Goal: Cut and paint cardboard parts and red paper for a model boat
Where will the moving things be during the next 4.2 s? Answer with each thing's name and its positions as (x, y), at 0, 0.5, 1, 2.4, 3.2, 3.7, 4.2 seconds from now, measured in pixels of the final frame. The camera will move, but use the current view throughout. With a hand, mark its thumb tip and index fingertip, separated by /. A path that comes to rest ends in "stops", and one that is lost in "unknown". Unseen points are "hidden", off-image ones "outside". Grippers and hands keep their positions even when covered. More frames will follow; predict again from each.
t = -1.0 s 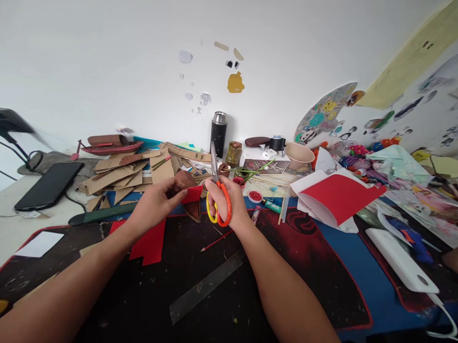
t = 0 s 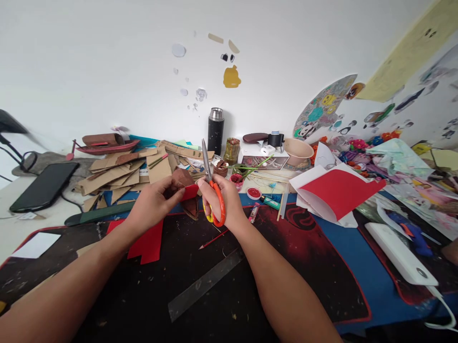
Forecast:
scissors with orange and yellow handles: (210, 185) (208, 187) (206, 188) (184, 213) stops
small red paper piece: (189, 192) (189, 193) (188, 194) (145, 160) (160, 170) stops
left hand: (187, 191)/(179, 194) (188, 191)/(179, 195) (189, 190)/(182, 194) (133, 155)/(124, 161) (154, 166)/(140, 170) stops
right hand: (193, 179)/(197, 187) (189, 182)/(194, 188) (187, 185)/(192, 190) (160, 221)/(169, 221) (157, 221)/(168, 220) (159, 220)/(170, 220) (159, 221)/(172, 221)

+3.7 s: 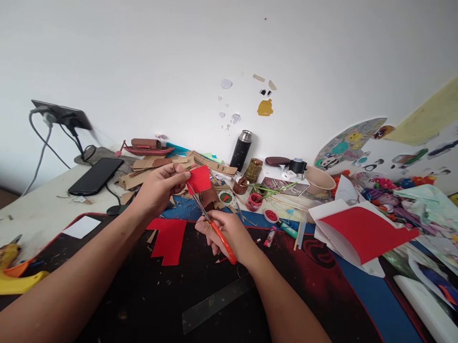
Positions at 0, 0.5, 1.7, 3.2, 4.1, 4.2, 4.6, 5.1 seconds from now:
scissors with orange and yellow handles: (210, 222) (210, 222) (211, 221) (209, 225) (235, 207) (236, 206) (236, 204) (241, 201)
small red paper piece: (199, 179) (199, 179) (200, 180) (196, 175) (213, 209) (215, 208) (215, 206) (220, 201)
left hand: (195, 175)/(182, 177) (195, 176)/(183, 177) (196, 174)/(184, 178) (191, 170)/(181, 174) (219, 200)/(210, 204) (220, 205)/(211, 206) (216, 208)/(198, 213) (208, 197)/(203, 194)
right hand: (191, 226)/(195, 227) (191, 226)/(197, 228) (190, 226)/(202, 229) (190, 233)/(198, 235) (221, 198)/(223, 203) (222, 198)/(223, 202) (223, 197)/(225, 201) (228, 194)/(230, 198)

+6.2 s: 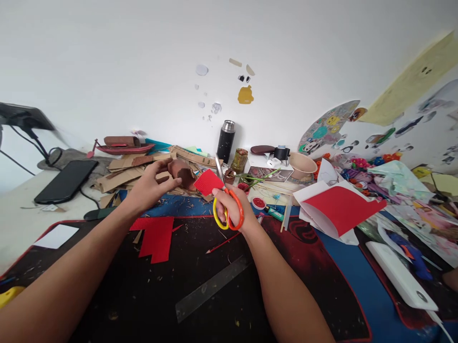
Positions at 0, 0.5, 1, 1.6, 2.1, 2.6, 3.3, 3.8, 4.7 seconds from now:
scissors with orange and yellow handles: (225, 193) (221, 194) (218, 197) (221, 197) (218, 199) (218, 200) (219, 200) (217, 201) (213, 202)
small red paper piece: (208, 183) (188, 275) stops
brown cardboard model boat: (182, 173) (179, 171) (186, 170) (192, 177) (193, 188) (194, 191) (194, 194) (192, 193) (188, 195)
left hand: (182, 177)/(176, 161) (179, 173)/(168, 156) (187, 181)/(168, 150) (191, 191)/(181, 154) (188, 194)/(192, 179) (190, 199)/(196, 184) (191, 201)/(196, 185) (190, 201)/(196, 182) (185, 199)/(193, 191)
right hand: (210, 190)/(219, 199) (209, 188)/(214, 199) (207, 188)/(210, 197) (206, 191)/(215, 206) (203, 193)/(214, 208) (203, 194)/(215, 209) (202, 194)/(215, 211) (201, 197)/(212, 211) (199, 201)/(211, 214)

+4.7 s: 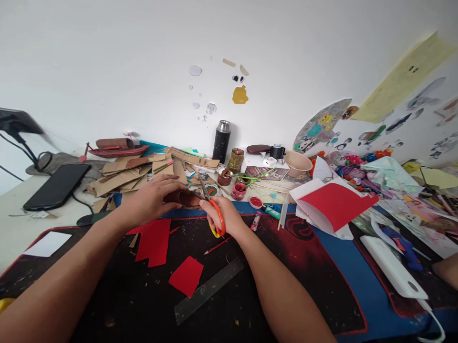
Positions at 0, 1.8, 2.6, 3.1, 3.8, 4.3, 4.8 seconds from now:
brown cardboard model boat: (184, 197) (181, 175) (174, 175) (175, 176) (173, 176) (177, 175) (178, 174)
left hand: (181, 201)/(189, 192) (184, 185)/(162, 155) (156, 164)/(160, 164) (152, 161)/(161, 161) unknown
right hand: (196, 202)/(208, 214) (200, 191)/(209, 204) (202, 191)/(209, 207) (202, 192)/(209, 208) (202, 191)/(209, 212) (205, 188)/(210, 205) (206, 188)/(210, 205)

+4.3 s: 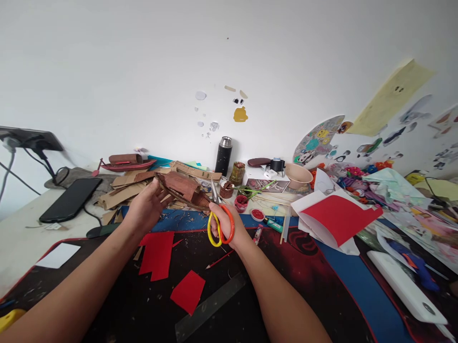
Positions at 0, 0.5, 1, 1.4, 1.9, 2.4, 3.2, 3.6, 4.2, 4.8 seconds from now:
scissors with orange and yellow handles: (218, 211) (220, 210) (231, 203) (228, 204) (228, 212) (227, 209) (230, 203) (229, 205) stops
brown cardboard model boat: (182, 189) (183, 187) (185, 183) (188, 177) (209, 201) (206, 198) (181, 183) (184, 186) (186, 189) (184, 190)
left hand: (159, 175)/(166, 178) (148, 173)/(161, 176) (158, 174)/(160, 176) (168, 181)/(159, 180) (202, 234)/(191, 216) (199, 219)/(190, 211) (153, 175)/(158, 176) (158, 177)/(161, 178) (170, 183)/(165, 185) (170, 183)/(165, 186)
right hand: (208, 201)/(212, 217) (209, 200)/(213, 217) (229, 187)/(225, 208) (227, 187)/(216, 201) (227, 185)/(222, 206) (225, 187)/(223, 209) (230, 187)/(226, 208) (227, 189)/(226, 207) (222, 191)/(226, 207) (219, 193)/(222, 207)

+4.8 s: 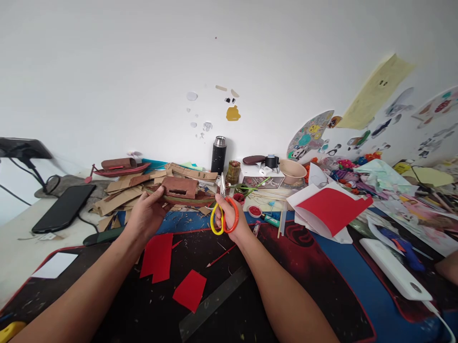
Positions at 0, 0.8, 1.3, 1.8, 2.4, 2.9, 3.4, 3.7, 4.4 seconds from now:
scissors with orange and yellow handles: (223, 204) (220, 207) (217, 209) (214, 211) (210, 213) (208, 215) (200, 220) (200, 229) (198, 233)
brown cardboard model boat: (180, 191) (178, 190) (166, 198) (180, 205) (186, 211) (172, 201) (150, 192) (150, 193) (159, 198)
left hand: (166, 186)/(161, 189) (162, 184)/(158, 186) (150, 180)/(159, 180) (166, 188)/(177, 185) (175, 192)/(180, 191) (156, 185)/(168, 182) (128, 179)/(143, 176) (129, 180)/(143, 176) (142, 180)/(157, 176)
right hand: (216, 192)/(220, 206) (211, 196)/(213, 205) (208, 198)/(206, 206) (199, 205)/(201, 209) (196, 215)/(210, 220) (192, 216)/(196, 217) (188, 228)/(199, 226) (190, 239)/(203, 226) (192, 300)/(190, 274)

